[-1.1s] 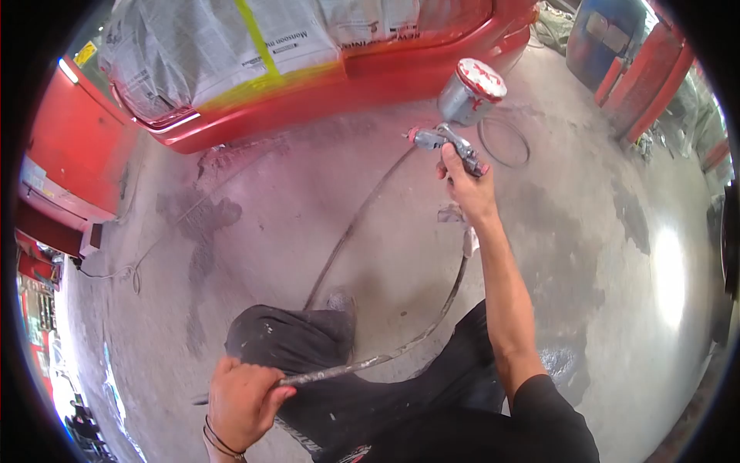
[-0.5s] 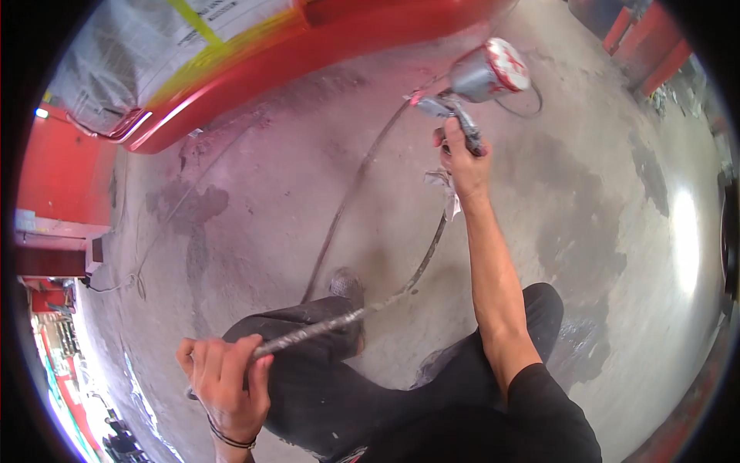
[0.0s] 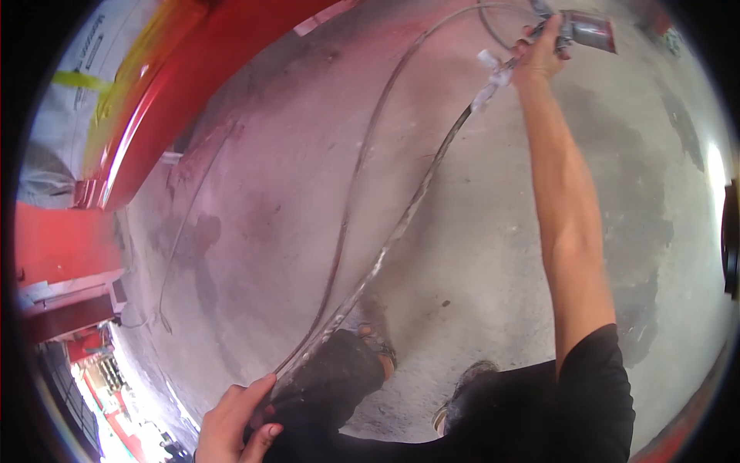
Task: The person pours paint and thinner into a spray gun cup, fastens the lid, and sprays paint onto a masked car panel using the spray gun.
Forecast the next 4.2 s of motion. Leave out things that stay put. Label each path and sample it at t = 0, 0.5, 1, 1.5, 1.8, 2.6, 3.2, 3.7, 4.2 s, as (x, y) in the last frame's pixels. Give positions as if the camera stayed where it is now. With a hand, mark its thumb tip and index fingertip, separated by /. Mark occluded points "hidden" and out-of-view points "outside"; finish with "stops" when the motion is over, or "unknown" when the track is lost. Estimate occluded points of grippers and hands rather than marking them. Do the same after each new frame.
metal spray gun with paint cup: (564, 29) (318, 114) (176, 195) hidden hidden hidden hidden hidden hidden
black air hose: (387, 245) (276, 372) (252, 430) hidden hidden hidden hidden hidden hidden
left hand: (288, 434)/(271, 378) outside/(252, 447) (246, 441)/(248, 429) outside outside unknown
right hand: (556, 18)/(547, 26) (303, 135)/(305, 150) (169, 244)/(170, 218) unknown

